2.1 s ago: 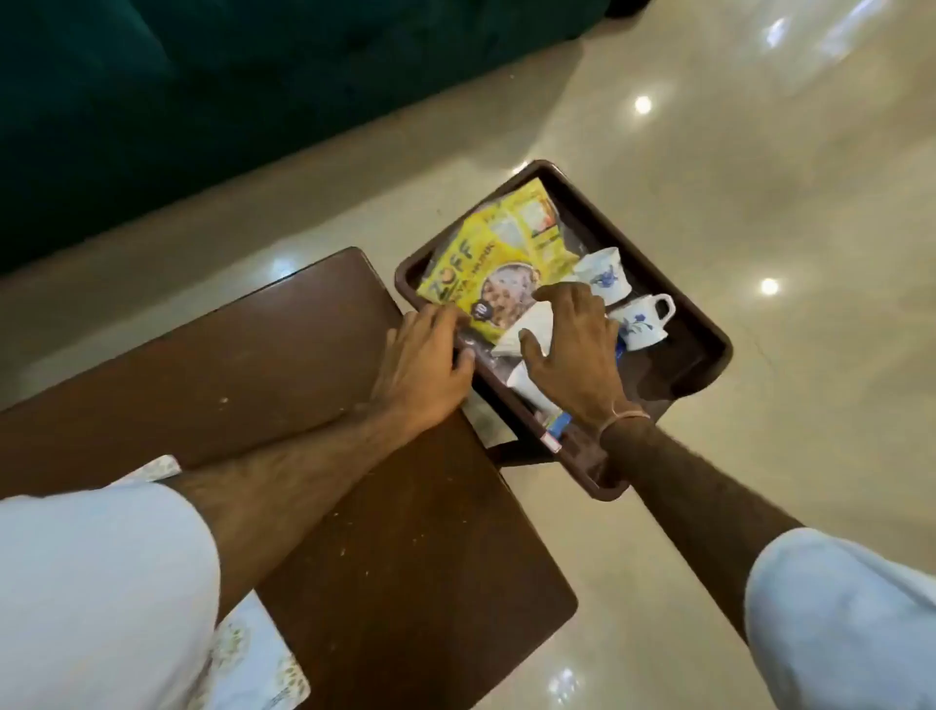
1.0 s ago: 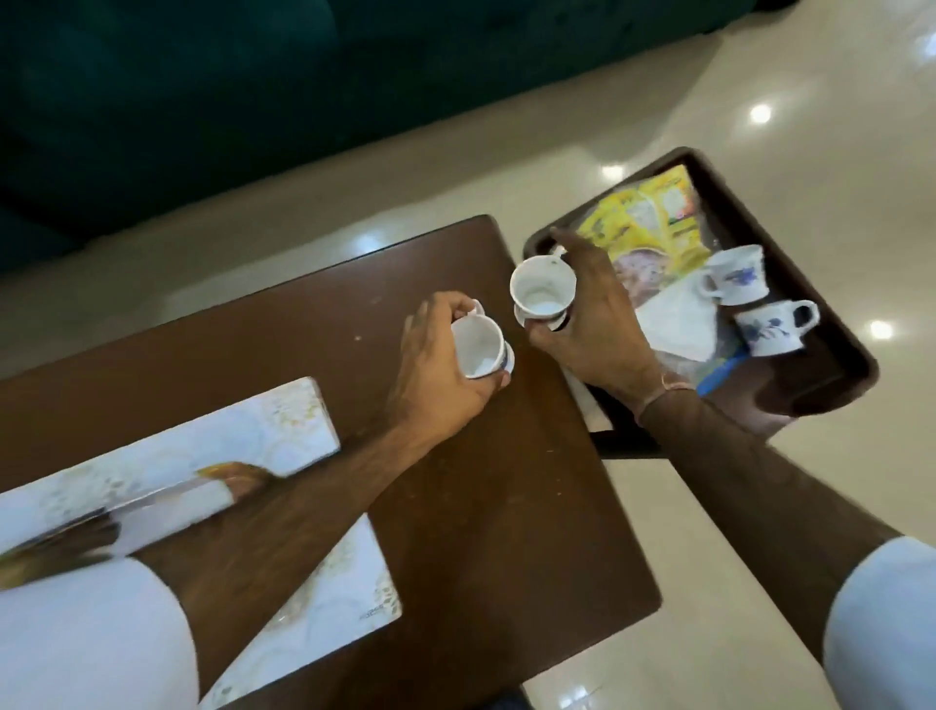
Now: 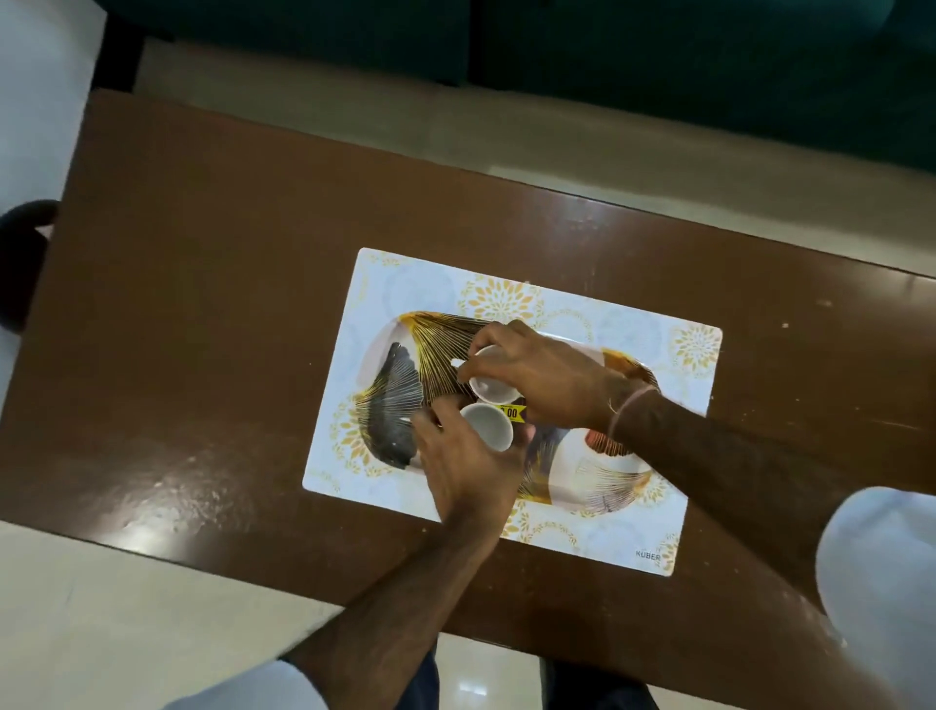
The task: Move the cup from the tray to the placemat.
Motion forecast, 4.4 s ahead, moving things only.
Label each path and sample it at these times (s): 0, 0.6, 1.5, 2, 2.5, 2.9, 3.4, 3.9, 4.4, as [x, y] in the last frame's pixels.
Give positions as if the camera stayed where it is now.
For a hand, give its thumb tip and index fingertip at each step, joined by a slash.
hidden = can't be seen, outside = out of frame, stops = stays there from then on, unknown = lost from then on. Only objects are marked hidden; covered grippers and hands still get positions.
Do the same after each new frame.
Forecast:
white cup with blue flowers: outside outside outside outside outside outside [662, 418] [568, 455] [566, 467]
white cup with blue flowers: outside outside outside outside outside outside [780, 372] [574, 394] [579, 395]
left hand: [536, 423]/[463, 399] [520, 394]/[472, 343] outside outside outside outside [720, 433]/[657, 382] [602, 469]/[547, 426] [587, 508]/[541, 447]
right hand: [516, 409]/[462, 367] [523, 412]/[503, 320] outside outside outside outside [759, 403]/[801, 339] [600, 429]/[556, 371] [582, 432]/[585, 348]

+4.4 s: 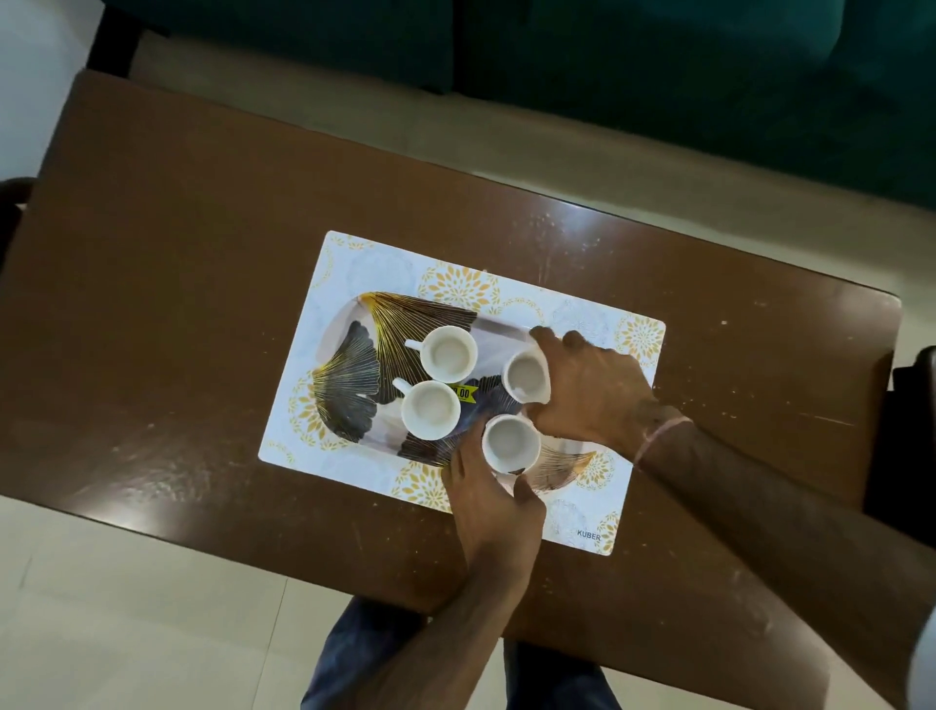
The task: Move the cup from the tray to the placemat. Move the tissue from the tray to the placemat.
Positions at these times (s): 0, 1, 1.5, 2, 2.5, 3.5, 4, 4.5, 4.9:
white cup with blue flowers: [510, 444] [487, 431] stops
white cup with blue flowers: [526, 376] [499, 373] stops
folded white tissue: outside outside outside outside outside outside outside [910, 553] [757, 522]
left hand: [528, 484]/[487, 423] [499, 448]/[478, 451] [544, 464]/[537, 479] [794, 410]/[787, 396] outside outside outside [931, 553]/outside [737, 495]/[729, 482]
right hand: [525, 409]/[533, 331] [512, 351]/[514, 338] [545, 360]/[546, 337] [833, 391]/[830, 377] outside outside outside outside [801, 510]/[803, 483]

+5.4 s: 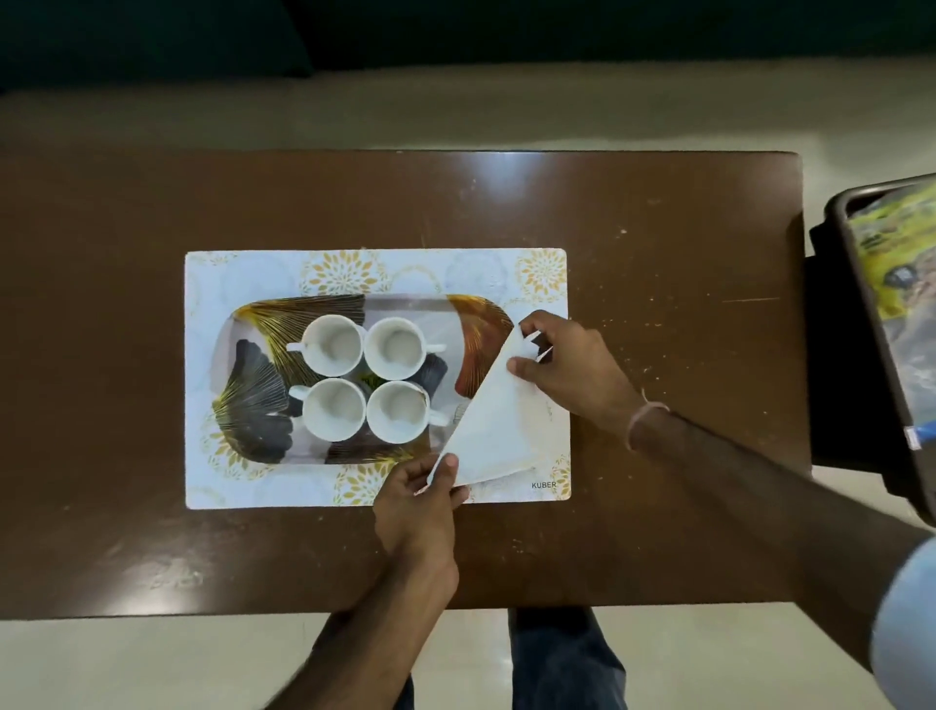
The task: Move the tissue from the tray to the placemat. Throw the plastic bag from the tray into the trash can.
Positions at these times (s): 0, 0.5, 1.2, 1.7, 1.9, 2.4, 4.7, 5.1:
folded white tissue: [497, 417] [496, 417] [475, 419] [461, 425] [476, 441] [472, 435] [573, 357] [573, 357]
clear zip bag with blue seal: [907, 307] [907, 307] [907, 307] [907, 307] [907, 307] [907, 307] [882, 304] [864, 322]
yellow Zoff snack bag: [904, 271] [904, 271] [904, 271] [904, 271] [904, 271] [904, 271] hidden [935, 265]
left hand: [449, 456]/[439, 460] [443, 444]/[438, 456] [428, 469]/[423, 480] [423, 464]/[416, 466] [418, 458]/[412, 462] [461, 485]/[446, 467] outside outside/[925, 180]
right hand: [511, 359]/[517, 337] [514, 349]/[524, 347] [487, 349]/[490, 341] [472, 396]/[452, 360] [477, 391]/[485, 369] [484, 448]/[481, 414] unknown

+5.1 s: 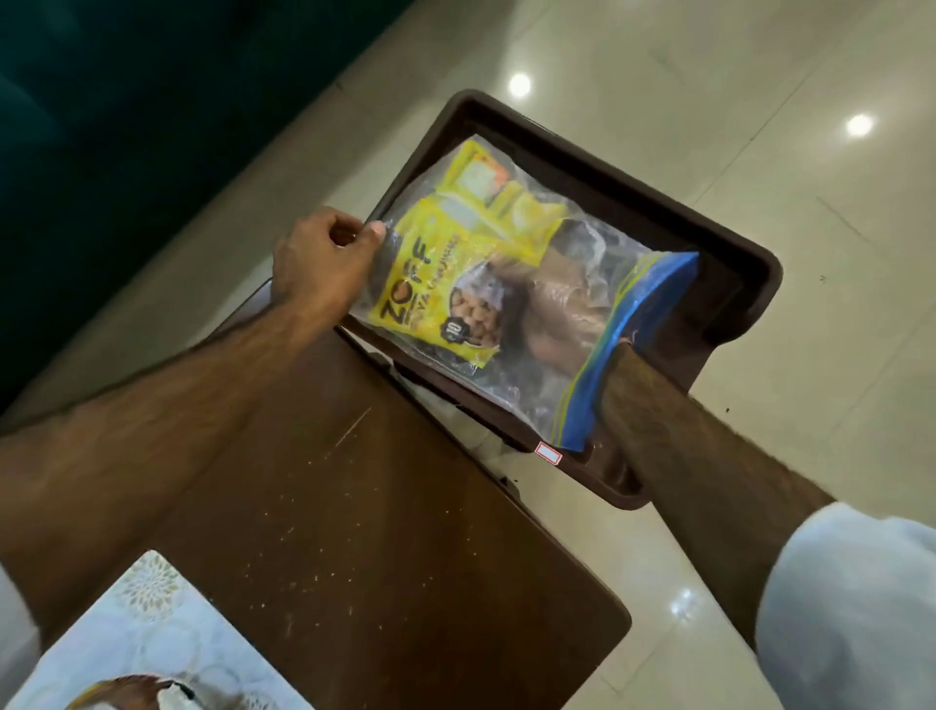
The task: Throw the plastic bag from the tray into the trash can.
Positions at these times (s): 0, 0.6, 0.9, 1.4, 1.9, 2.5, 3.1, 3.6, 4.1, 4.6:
clear zip bag with blue seal: [519, 285] [406, 284] [381, 300] [357, 316] outside hidden outside outside outside outside
yellow Zoff snack bag: [442, 285] [617, 371] [603, 368] stops
yellow Zoff snack bag: [497, 202] [631, 282] [613, 289] stops
left hand: [378, 220]/[366, 229] [280, 230]/[282, 246] [255, 281]/[256, 303] [294, 356]/[292, 359] outside outside outside outside outside outside
right hand: [486, 270]/[479, 271] [652, 346]/[656, 322] [592, 255]/[634, 189] [415, 230]/[428, 225] [101, 401]/[107, 375] outside outside outside outside outside

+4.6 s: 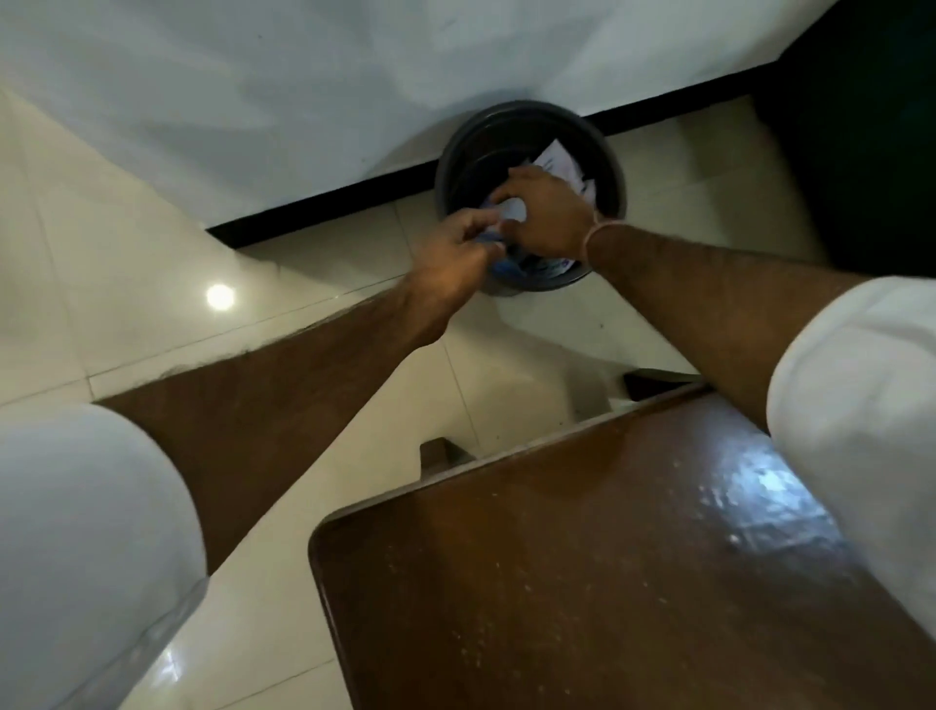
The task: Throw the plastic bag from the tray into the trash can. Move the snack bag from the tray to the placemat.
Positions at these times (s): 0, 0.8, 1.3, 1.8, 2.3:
clear zip bag with blue seal: [515, 234] outside hidden hidden hidden
left hand: [501, 249]/[504, 218] outside outside outside outside
right hand: [501, 224]/[497, 197] outside outside outside outside

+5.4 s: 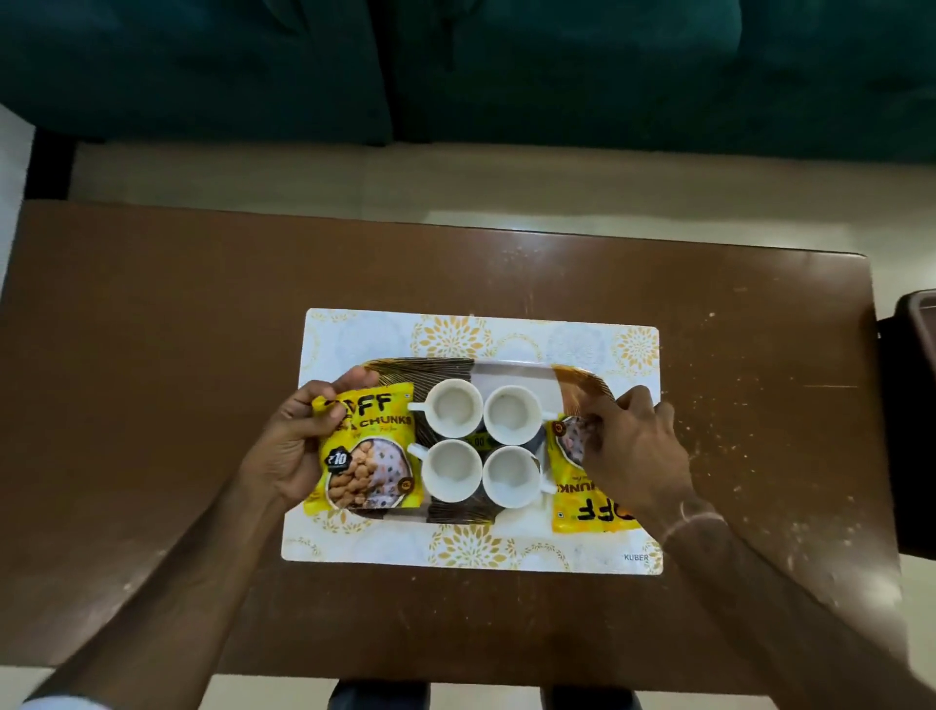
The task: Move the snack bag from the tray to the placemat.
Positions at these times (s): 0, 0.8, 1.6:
left hand: [349, 417]/[339, 404] [383, 438]/[385, 393] [386, 445]/[390, 393]
right hand: [592, 434]/[589, 406] [560, 444]/[579, 407] [582, 445]/[606, 391]

